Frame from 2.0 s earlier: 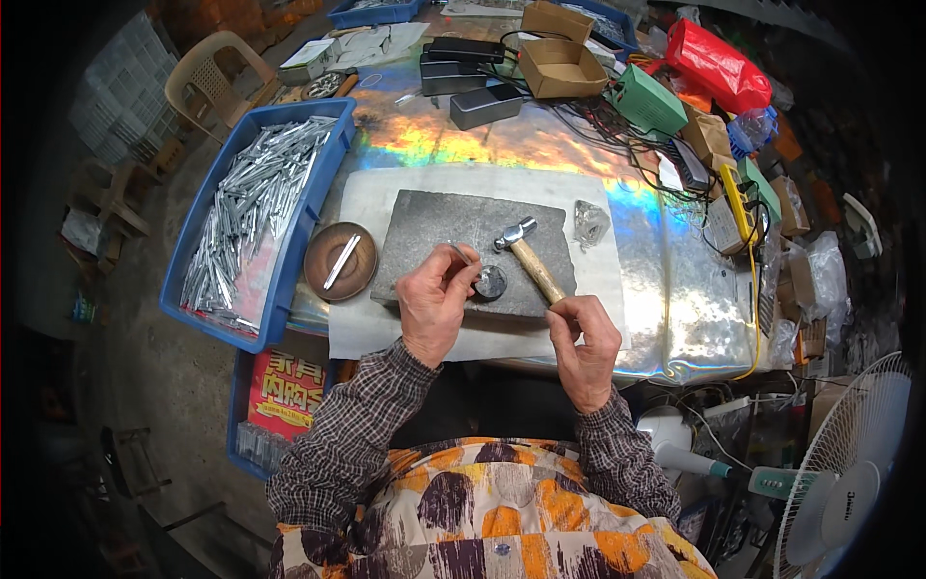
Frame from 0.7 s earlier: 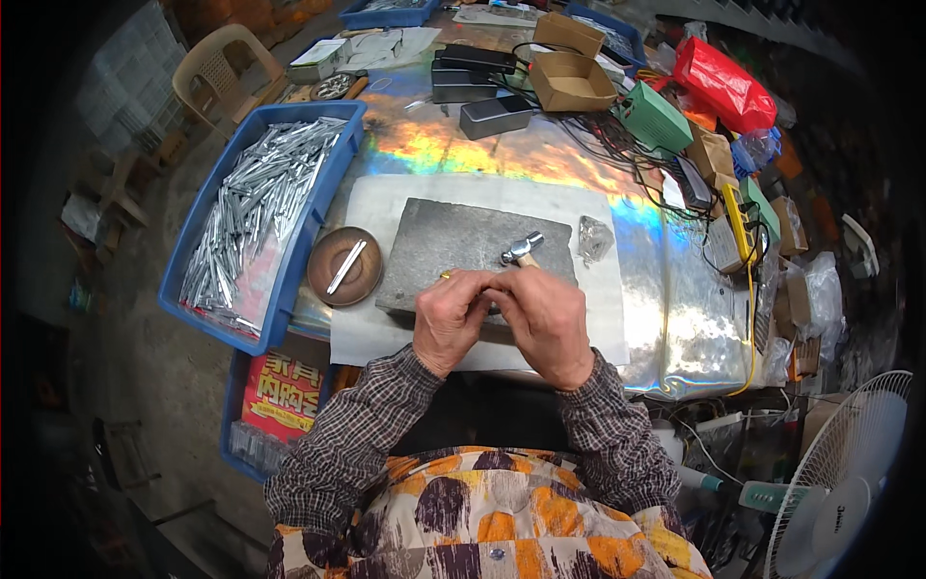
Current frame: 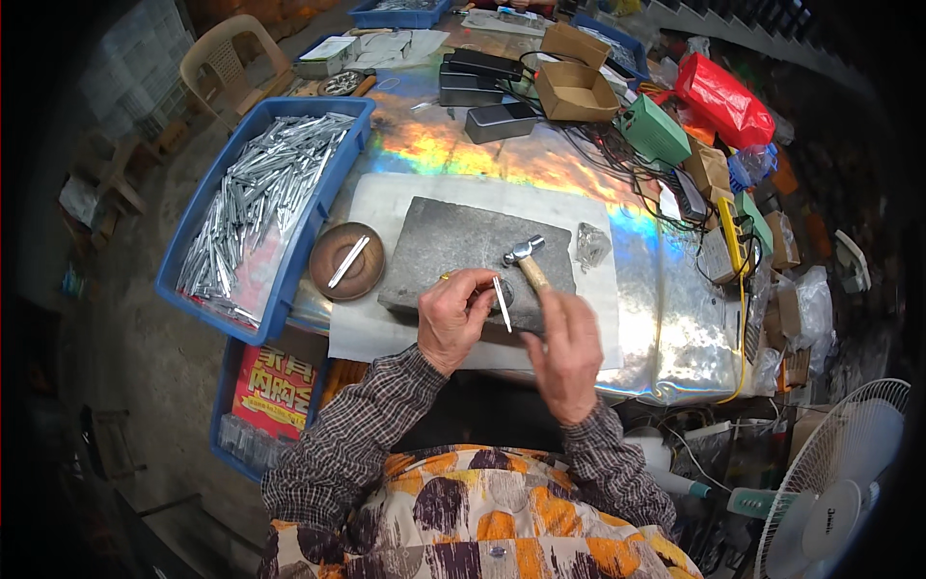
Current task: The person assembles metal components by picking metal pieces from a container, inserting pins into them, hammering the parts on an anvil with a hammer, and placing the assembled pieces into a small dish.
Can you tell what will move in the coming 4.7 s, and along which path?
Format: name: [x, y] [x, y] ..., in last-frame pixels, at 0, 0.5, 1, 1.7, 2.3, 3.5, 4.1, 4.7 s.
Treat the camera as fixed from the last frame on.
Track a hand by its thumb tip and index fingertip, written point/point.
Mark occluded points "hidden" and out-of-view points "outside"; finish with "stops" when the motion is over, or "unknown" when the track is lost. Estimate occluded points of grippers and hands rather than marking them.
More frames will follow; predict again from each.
ball-peen hammer with wooden handle: [540, 282] [579, 303] [557, 319] [578, 311] [554, 291] stops
slim silver metal piece: [502, 304] [511, 304] [509, 309] [492, 287] [436, 309] hidden [355, 264] [355, 264]
left hand: [489, 290]/[491, 277] [493, 289]/[493, 281] [491, 290]/[492, 284] [487, 276]/[487, 269] [445, 302]/[445, 297] [378, 294]/[378, 286] [323, 270]/[328, 266] [251, 321]/[253, 309]
right hand: [536, 333]/[549, 292] [582, 345]/[591, 322] [580, 362]/[585, 341] [585, 344]/[594, 328] [558, 325]/[571, 295] [509, 348]/[500, 325] [525, 359]/[516, 352] [524, 359]/[515, 354]

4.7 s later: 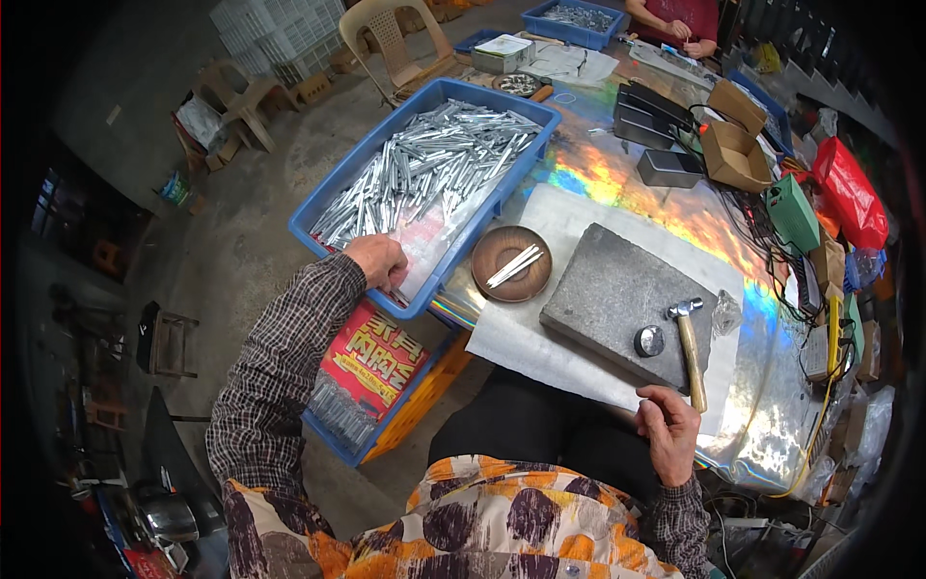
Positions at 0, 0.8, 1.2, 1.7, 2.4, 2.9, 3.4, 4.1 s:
slim silver metal piece: hidden hidden [433, 236] [528, 286] [593, 317] [596, 307] [600, 306] [620, 330]
left hand: [382, 288]/[388, 278] [381, 271]/[385, 265] [414, 256]/[417, 248] [507, 304]/[519, 288] [597, 327]/[603, 315] [596, 311]/[603, 302] [596, 315]/[601, 305] [627, 346]/[631, 335]
right hand: [646, 403]/[639, 397] [651, 402]/[645, 395] [657, 405]/[651, 396] [691, 399]/[685, 390] [710, 342]/[711, 338] [709, 337]/[710, 337] [715, 351]/[716, 350] [712, 385]/[715, 382]

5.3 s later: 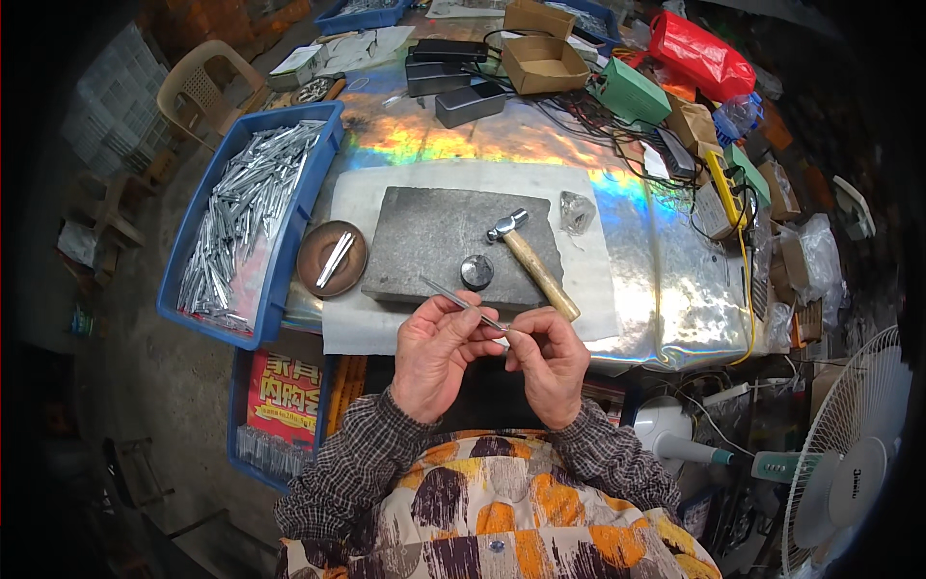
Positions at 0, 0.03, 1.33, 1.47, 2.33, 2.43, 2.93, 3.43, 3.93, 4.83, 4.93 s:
ball-peen hammer with wooden handle: [534, 266] [534, 266] [534, 266] [534, 266] [534, 266] [534, 266] [534, 266] [528, 259] [565, 277] [551, 286] [559, 285]
slim silver metal piece: [463, 304] [463, 304] [438, 262] [447, 254] [477, 259] [478, 262] [482, 273] [486, 279] [492, 276] [490, 275] [483, 276]
left hand: [468, 310]/[473, 298] [468, 310]/[473, 298] [447, 265]/[449, 256] [454, 259]/[455, 250] [471, 268]/[472, 252] [469, 270]/[470, 254] [472, 272]/[477, 253] [471, 268]/[471, 253] stops
right hand: [514, 333]/[515, 333] [514, 333]/[515, 334] [541, 310]/[547, 304] [552, 306]/[556, 300] [496, 268]/[496, 241] [474, 264]/[472, 238] [484, 304]/[483, 283] [530, 303]/[537, 262] [572, 319]/[578, 300] [564, 333]/[574, 319] [568, 331]/[578, 313]

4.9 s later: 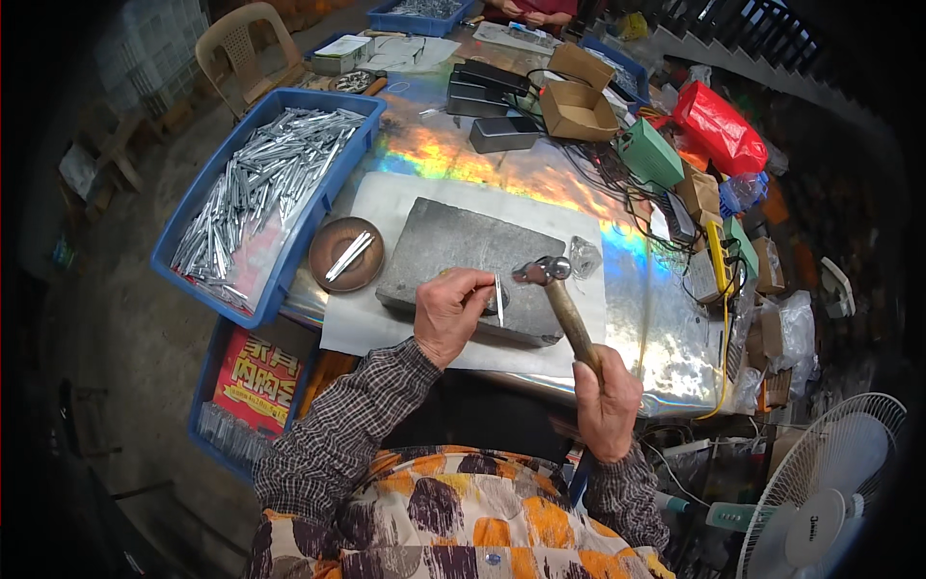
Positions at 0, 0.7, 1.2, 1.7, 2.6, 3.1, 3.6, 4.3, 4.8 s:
ball-peen hammer with wooden handle: [572, 323] [549, 305] stops
slim silver metal piece: [499, 301] [421, 281] [478, 348] [472, 358] [366, 254] [357, 258] stops
left hand: [487, 287]/[489, 279] [440, 276]/[441, 277] [473, 342]/[473, 326] [469, 367]/[476, 343] [353, 272]/[352, 271] [282, 260]/[287, 257] [221, 276]/[229, 272] [221, 259]/[222, 254] [296, 235]/[297, 225]
right hand: [572, 365]/[583, 351] [558, 336]/[571, 312] [490, 371]/[500, 335] [468, 369]/[477, 358] [501, 359]/[496, 350] [513, 359]/[509, 355] [511, 360]/[504, 360] [565, 341]/[563, 334] [589, 302]/[588, 298]

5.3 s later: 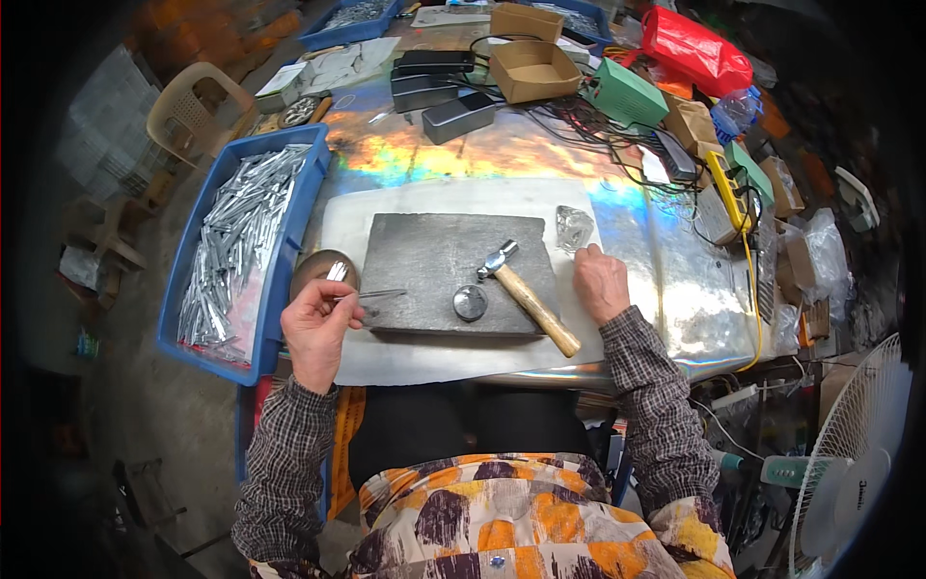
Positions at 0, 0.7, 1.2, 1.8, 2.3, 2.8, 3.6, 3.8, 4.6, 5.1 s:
slim silver metal piece: [368, 295] [379, 292] [423, 309] [445, 337] [447, 338] [449, 344] [445, 341] [447, 334] [450, 278] [466, 288]
left hand: [350, 296]/[349, 292] [355, 314]/[360, 303] [439, 331]/[438, 322] [455, 348]/[456, 332] [454, 349]/[456, 333] [459, 350]/[456, 335] [456, 346]/[455, 334] [457, 342]/[456, 330] [459, 286]/[456, 281] [463, 295]/[461, 285]
right hand: [584, 265]/[584, 266] [604, 291]/[598, 279] [517, 356]/[517, 351] [496, 370]/[494, 362] [497, 367]/[497, 365] [497, 359]/[497, 359] [492, 352]/[494, 350] [488, 352]/[493, 352] [518, 340]/[520, 337] [511, 316]/[515, 299]

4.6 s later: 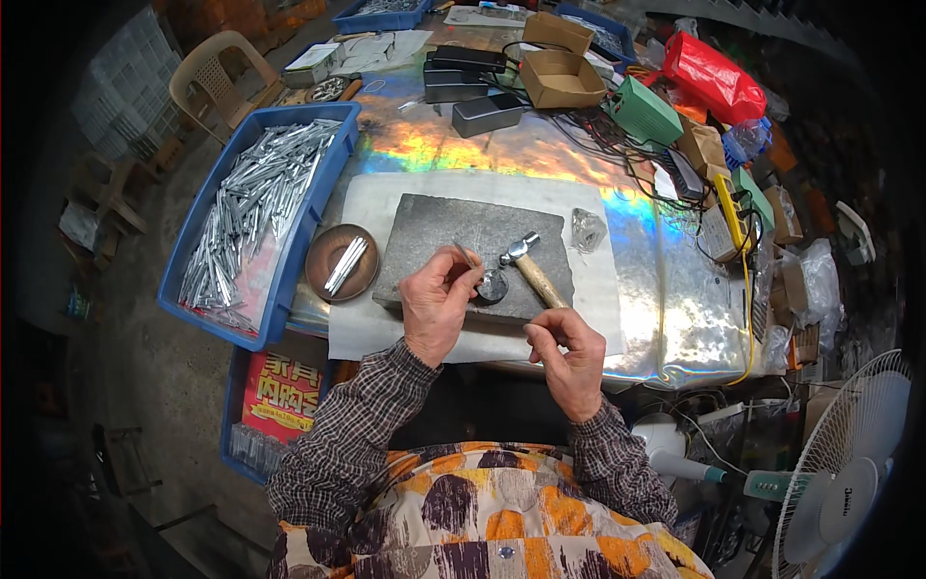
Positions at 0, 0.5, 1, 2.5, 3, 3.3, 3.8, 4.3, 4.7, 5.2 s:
ball-peen hammer with wooden handle: [543, 287] [543, 287] [543, 287] [560, 305] [648, 325] [572, 298] [564, 277] [545, 285] stops
slim silver metal piece: [470, 262] [485, 273] hidden [501, 295] [500, 295] [499, 295] [437, 281] [469, 331] [474, 344] [474, 362]
left hand: [478, 271]/[476, 265] [481, 279]/[481, 269] [484, 286]/[485, 271] [489, 283]/[486, 275] [489, 282]/[486, 275] [486, 282]/[485, 275] [451, 272]/[451, 272] [467, 325]/[465, 316] [477, 356]/[479, 327] [461, 370]/[466, 355]
right hand: [530, 327]/[533, 325] [529, 302]/[533, 286] [485, 282]/[489, 274] [582, 345]/[588, 318] [612, 357]/[622, 325] [583, 339]/[589, 314] [576, 307]/[584, 278] [514, 343]/[519, 300] [474, 364]/[475, 345] [486, 349]/[477, 350]

